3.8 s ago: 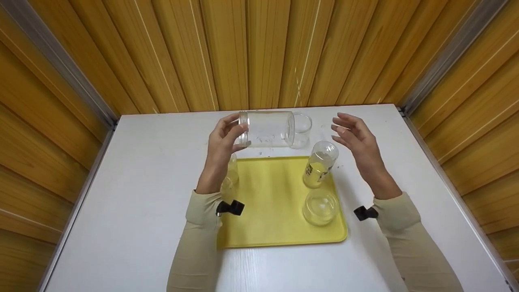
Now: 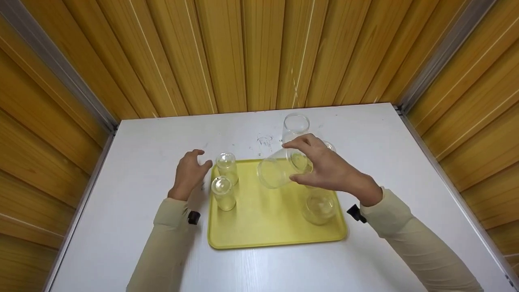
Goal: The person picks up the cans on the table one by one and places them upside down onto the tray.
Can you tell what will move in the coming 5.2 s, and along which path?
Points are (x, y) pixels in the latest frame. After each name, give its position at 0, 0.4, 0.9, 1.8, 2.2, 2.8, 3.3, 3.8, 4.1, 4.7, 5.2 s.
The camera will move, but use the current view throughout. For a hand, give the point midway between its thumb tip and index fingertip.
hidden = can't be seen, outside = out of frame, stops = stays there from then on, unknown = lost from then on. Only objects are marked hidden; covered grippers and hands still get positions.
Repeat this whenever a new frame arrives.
clear wide plastic jar: (284, 167) (283, 171) (282, 177) (280, 185) (280, 189) (279, 194) stops
left hand: (211, 159) (215, 164) (217, 171) stops
right hand: (291, 165) (290, 170) (288, 175) (286, 182) (284, 186) (281, 191) (279, 197) (277, 199) (277, 198) (275, 195) (274, 180)

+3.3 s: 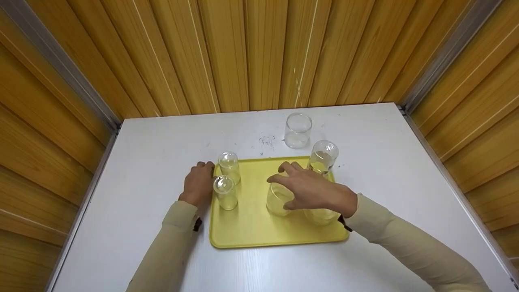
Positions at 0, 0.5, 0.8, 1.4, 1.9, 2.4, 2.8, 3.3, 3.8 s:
right hand: (281, 196) (279, 199) (280, 198) (277, 195) (276, 180) (280, 162) (284, 147) (290, 134) (301, 121)

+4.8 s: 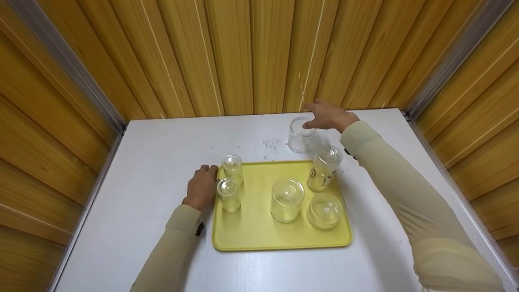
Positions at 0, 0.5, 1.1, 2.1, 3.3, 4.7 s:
clear wide plastic jar: (302, 135) (302, 135) (301, 135) (301, 135) (304, 133) (298, 125)
right hand: (308, 121) (306, 126) (302, 129) (301, 131) (305, 126) (306, 121)

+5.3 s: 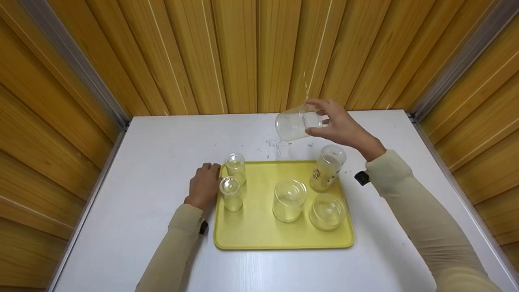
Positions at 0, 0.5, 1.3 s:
right hand: (310, 120) (314, 121) (324, 125)

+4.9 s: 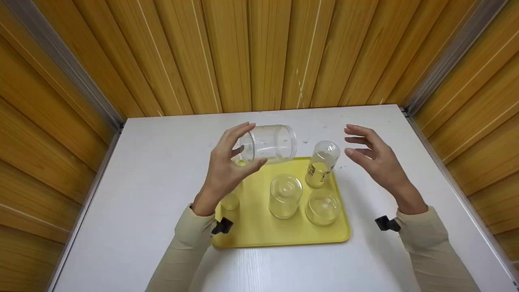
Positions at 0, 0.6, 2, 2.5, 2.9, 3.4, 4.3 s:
left hand: (264, 144) (265, 141) (267, 138) (269, 137) (272, 135) (277, 133) (286, 139)
right hand: (352, 141) (354, 144) (349, 163) (346, 173) (343, 180) (342, 186) (342, 186)

